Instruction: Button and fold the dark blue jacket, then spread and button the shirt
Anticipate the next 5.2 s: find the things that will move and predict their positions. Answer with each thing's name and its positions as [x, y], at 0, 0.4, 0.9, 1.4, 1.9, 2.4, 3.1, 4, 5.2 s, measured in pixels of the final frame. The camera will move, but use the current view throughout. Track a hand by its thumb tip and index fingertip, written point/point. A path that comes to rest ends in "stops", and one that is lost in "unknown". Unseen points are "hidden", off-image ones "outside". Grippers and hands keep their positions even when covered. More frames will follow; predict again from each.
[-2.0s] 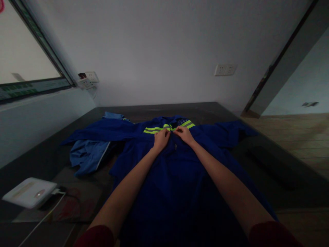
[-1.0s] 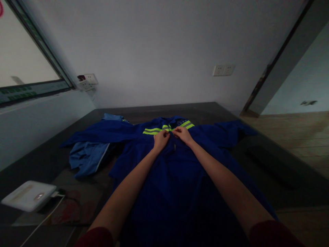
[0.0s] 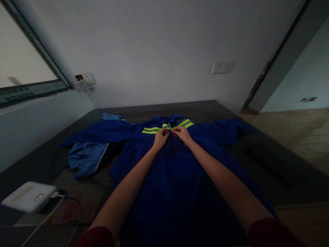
dark blue jacket with reflective stripes: [173, 163] [172, 163] [173, 163] [173, 161] [170, 155] stops
left hand: [168, 134]/[170, 131] [162, 134]/[165, 132] [163, 136]/[164, 133] [166, 138]/[164, 132] [162, 131]/[163, 126] [167, 137]/[169, 134] [167, 142]/[165, 140] [169, 136]/[168, 137] [169, 136]/[169, 136]
right hand: [170, 131]/[172, 132] [178, 129]/[177, 128] [178, 133]/[179, 128] [174, 138]/[174, 133] [173, 131]/[172, 127] [171, 142]/[171, 139] [176, 141]/[175, 139] [176, 133]/[176, 134] [173, 136]/[171, 135]

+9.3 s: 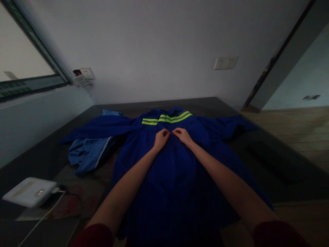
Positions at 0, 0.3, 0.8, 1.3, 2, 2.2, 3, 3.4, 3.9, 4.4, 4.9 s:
dark blue jacket with reflective stripes: [172, 150] [172, 150] [172, 150] [172, 150] [171, 149] [170, 148] [171, 143] [171, 141] [168, 140] stops
left hand: [169, 133]/[170, 134] [169, 132]/[170, 134] [170, 133]/[168, 135] [166, 137]/[167, 131] [164, 130]/[165, 129] [163, 121]/[164, 118] [164, 118]/[164, 116] [160, 117]/[161, 114] [144, 143]/[144, 137] [143, 134]/[144, 129] [141, 133]/[143, 127]
right hand: [172, 132]/[173, 134] [172, 132]/[173, 134] [174, 132]/[173, 132] [177, 138]/[175, 131] [178, 128]/[176, 127] [181, 127]/[179, 124] [186, 125]/[184, 121] [186, 124]/[185, 121] [183, 136]/[181, 130] [182, 133]/[181, 128] [186, 136]/[184, 130]

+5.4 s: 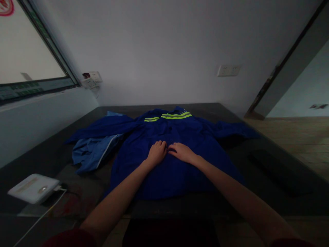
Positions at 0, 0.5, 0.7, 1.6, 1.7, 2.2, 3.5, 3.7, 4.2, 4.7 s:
left hand: [166, 148]/[166, 147] [166, 151]/[170, 145] [169, 154]/[172, 146] [206, 210]/[210, 203] [198, 197]/[203, 195] [163, 159]/[165, 149] [171, 144]/[169, 144] [171, 143]/[170, 144] [172, 141]/[171, 143] [172, 142]/[172, 142]
right hand: [169, 152]/[168, 150] [179, 150]/[177, 147] [184, 145]/[182, 138] [187, 149]/[185, 145] [188, 145]/[187, 147] [183, 148]/[178, 143] [177, 141]/[177, 140] [177, 140]/[177, 139] [175, 140]/[175, 139] [178, 137]/[177, 135]

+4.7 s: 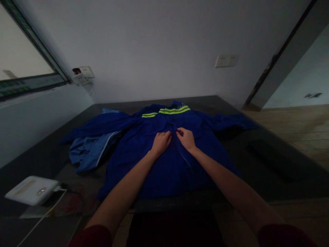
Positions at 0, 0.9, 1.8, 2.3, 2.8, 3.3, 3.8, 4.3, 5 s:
right hand: [177, 132]/[176, 130] [174, 137]/[172, 133] [174, 135]/[174, 136] stops

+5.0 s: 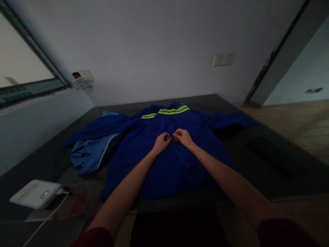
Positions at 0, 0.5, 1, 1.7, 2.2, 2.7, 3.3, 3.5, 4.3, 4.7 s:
left hand: [171, 139]/[169, 140] [169, 137]/[169, 137] [170, 137]/[170, 137] [170, 138]/[171, 134] [167, 141]/[169, 134] [171, 151]/[173, 150] [173, 162]/[172, 158] [174, 161]/[172, 160] [173, 152]/[172, 153] [173, 152]/[172, 154]
right hand: [171, 134]/[175, 136] [173, 134]/[174, 135] [173, 135]/[173, 136] [176, 139]/[175, 133] [184, 137]/[181, 133] [187, 143]/[186, 144] [183, 153]/[184, 151] [182, 151]/[181, 148] [179, 150]/[177, 145] [181, 150]/[176, 147]

